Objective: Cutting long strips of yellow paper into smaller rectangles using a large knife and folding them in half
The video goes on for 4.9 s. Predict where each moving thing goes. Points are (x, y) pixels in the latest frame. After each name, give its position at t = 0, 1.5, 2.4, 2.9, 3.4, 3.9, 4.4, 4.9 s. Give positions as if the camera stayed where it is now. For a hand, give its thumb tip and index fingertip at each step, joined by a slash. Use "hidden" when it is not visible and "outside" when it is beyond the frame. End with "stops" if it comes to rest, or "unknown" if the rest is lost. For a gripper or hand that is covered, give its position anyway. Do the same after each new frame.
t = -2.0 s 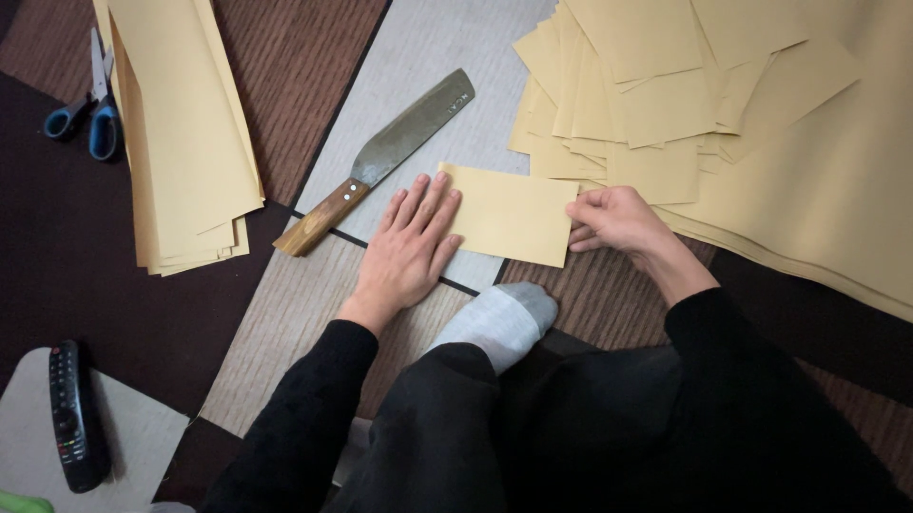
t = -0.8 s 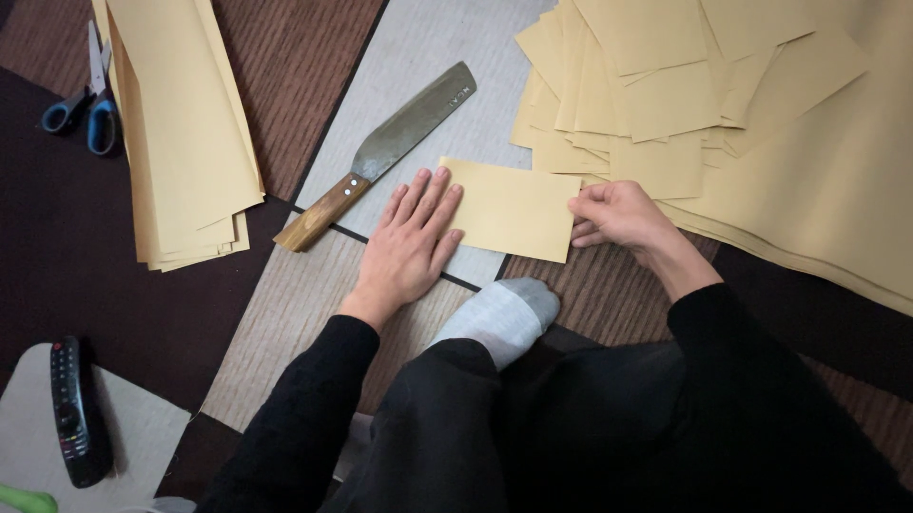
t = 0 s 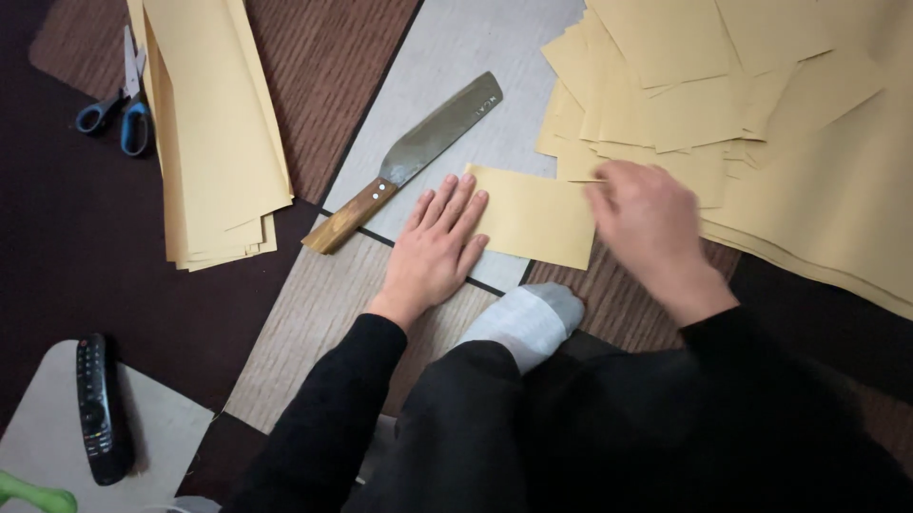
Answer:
small folded yellow paper: (531, 217) (530, 216) (531, 213) (527, 231) (546, 231) (555, 254) (570, 240) (580, 213)
left hand: (487, 239)/(486, 192) (472, 299)/(468, 244) (477, 301)/(469, 244) (475, 276)/(470, 233) (510, 193)/(515, 196) (519, 193)/(513, 211) (406, 196)/(392, 166) (386, 224)/(366, 178)
right hand: (588, 186)/(595, 176) (474, 240)/(460, 206) (494, 191)/(488, 150) (536, 218)/(546, 197) (565, 241)/(560, 229) (569, 265)/(584, 281) (570, 250)/(586, 266) (588, 217)/(582, 232)

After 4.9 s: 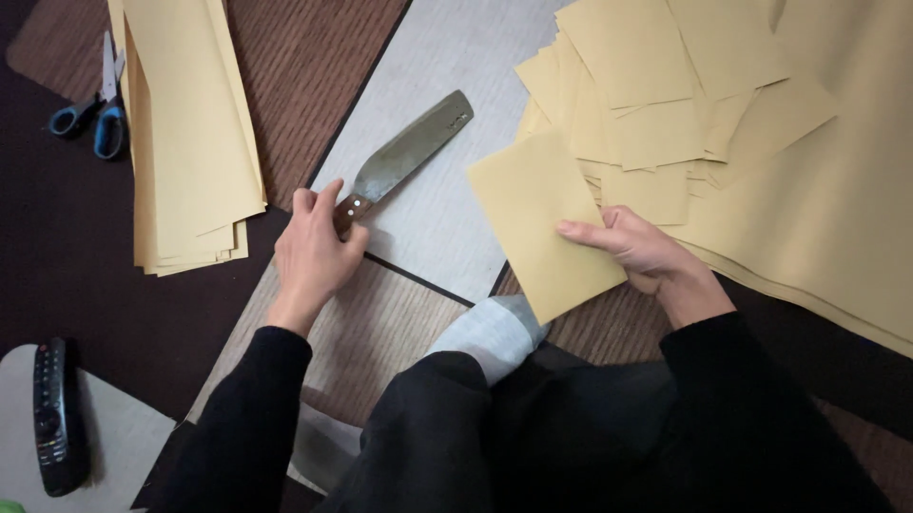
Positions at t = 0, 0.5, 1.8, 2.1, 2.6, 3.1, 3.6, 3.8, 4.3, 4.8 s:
large knife with wooden handle: (377, 177) (383, 188) (390, 204) (409, 210) (466, 194) (453, 197) (422, 208) (461, 208) (401, 207) (464, 205)
small folded yellow paper: (546, 225) (584, 193) (580, 195) (564, 209) (547, 223) (548, 223) (553, 221) (547, 230) (557, 224) (547, 233)
left hand: (358, 232)/(340, 187) (356, 245)/(328, 220) (354, 258)/(331, 232) (385, 258)/(362, 229) (438, 239)/(419, 214) (425, 240)/(405, 212) (392, 253)/(373, 226) (433, 247)/(415, 221) (372, 254)/(350, 224) (435, 246)/(419, 219)
right hand: (554, 229)/(549, 244) (597, 195)/(582, 205) (592, 196)/(580, 207) (571, 208)/(570, 224) (551, 227)/(557, 244) (554, 226)/(555, 243) (563, 225)/(565, 242) (552, 237)/(559, 251) (561, 226)/(567, 244) (550, 239)/(559, 253)

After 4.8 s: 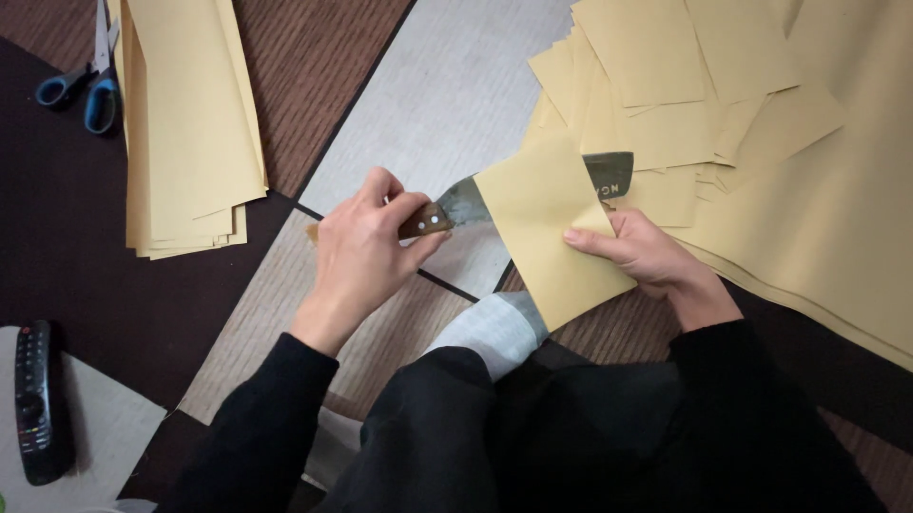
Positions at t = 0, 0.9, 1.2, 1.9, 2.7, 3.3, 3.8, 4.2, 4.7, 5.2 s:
large knife with wooden handle: (474, 198) (481, 199) (451, 196) (484, 199) (483, 204) (419, 199) (485, 200) (424, 200) (483, 204) (422, 186)
small folded yellow paper: (555, 231) (555, 232) (560, 228) (554, 237) (551, 239) (553, 239) (547, 249) (552, 246) (549, 259) (548, 258)
left hand: (442, 239)/(427, 211) (452, 236)/(434, 210) (416, 234)/(399, 202) (450, 236)/(434, 206) (451, 242)/(434, 212) (379, 245)/(362, 210) (450, 238)/(432, 208) (391, 240)/(369, 209) (446, 245)/(431, 213) (383, 232)/(367, 203)
right hand: (558, 237)/(566, 251) (559, 236)/(567, 251) (564, 234)/(573, 253) (554, 234)/(560, 248) (555, 243)/(564, 256) (558, 240)/(569, 257) (545, 254)/(557, 268) (556, 249)/(569, 265) (545, 263)/(560, 279) (550, 266)/(561, 280)

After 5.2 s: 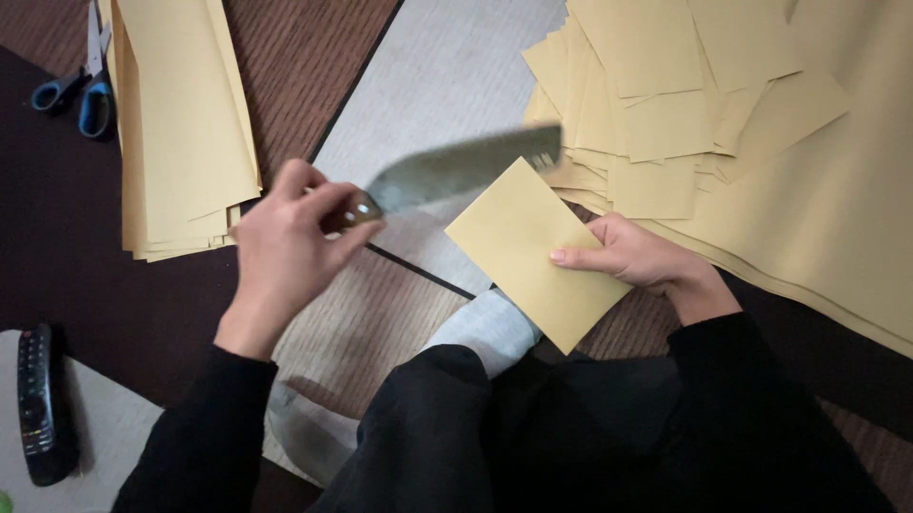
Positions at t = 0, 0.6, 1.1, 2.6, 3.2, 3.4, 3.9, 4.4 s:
large knife with wooden handle: (408, 184) (330, 141) (322, 147) stops
small folded yellow paper: (539, 254) (546, 211) (584, 193) (643, 100) stops
long yellow paper strip: (190, 100) (190, 100) (190, 100) (144, 31) outside (88, 7) (355, 134) (455, 189)
left hand: (373, 231)/(356, 202) (334, 199)/(305, 158) (530, 236)/(528, 238) (254, 214)/(220, 162) (225, 186)/(223, 194) (341, 194)/(338, 190) (495, 229)/(505, 243) (394, 143)/(403, 138)
right hand: (542, 262)/(554, 276) (554, 216)/(551, 234) (597, 199)/(572, 215) (616, 211)/(607, 211) (594, 225)/(585, 220) (527, 227)/(513, 216) (601, 200)/(589, 206) (721, 241)/(693, 273)

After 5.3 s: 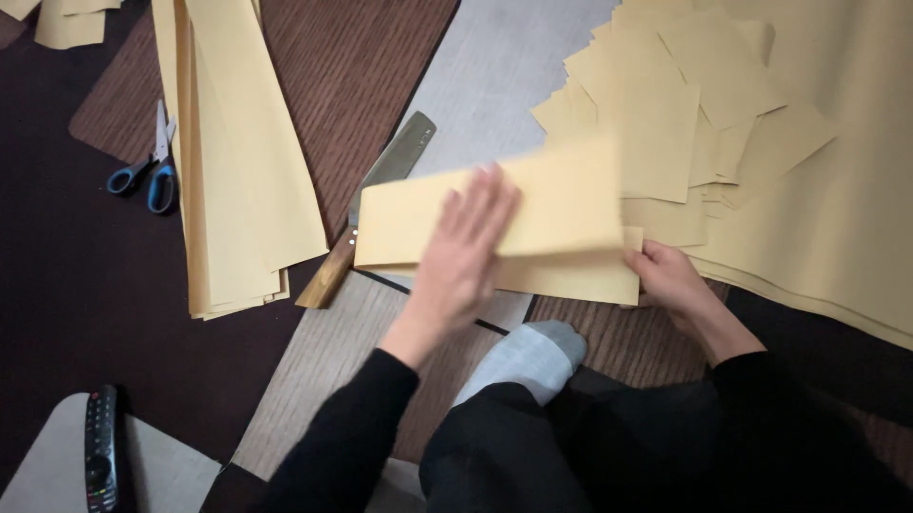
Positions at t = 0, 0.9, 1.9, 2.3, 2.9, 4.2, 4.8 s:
long yellow paper strip: (492, 228) (504, 254) (505, 255) (508, 260) (560, 260) (568, 266) (574, 267)
left hand: (485, 244)/(515, 189) (557, 296)/(563, 255) (554, 294)/(560, 252) (484, 278)/(481, 238) (505, 286)/(498, 240) (446, 278)/(448, 236) (447, 282)/(447, 237)
right hand: (625, 250)/(617, 249) (618, 263)/(617, 268) (616, 262)/(619, 268) (621, 264)/(624, 270) (678, 265)/(681, 267) (687, 273)/(694, 278) (695, 274)/(703, 278)

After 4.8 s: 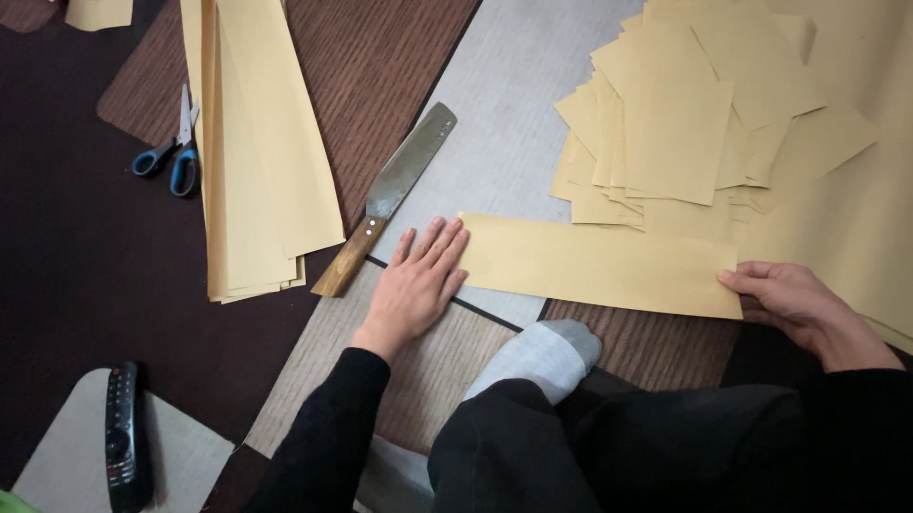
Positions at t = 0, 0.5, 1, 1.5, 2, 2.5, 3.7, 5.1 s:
left hand: (465, 275)/(465, 230) (465, 275)/(471, 234) (463, 276)/(472, 237) (464, 276)/(472, 238) (467, 276)/(473, 235) (465, 331)/(480, 285) (466, 335)/(473, 295) (461, 327)/(462, 284)
right hand: (719, 278)/(727, 283) (722, 279)/(726, 284) (720, 280)/(728, 291) (566, 240)/(550, 218) (502, 258)/(481, 231) (501, 257)/(483, 231) (471, 289)/(457, 268) (519, 264)/(533, 214)

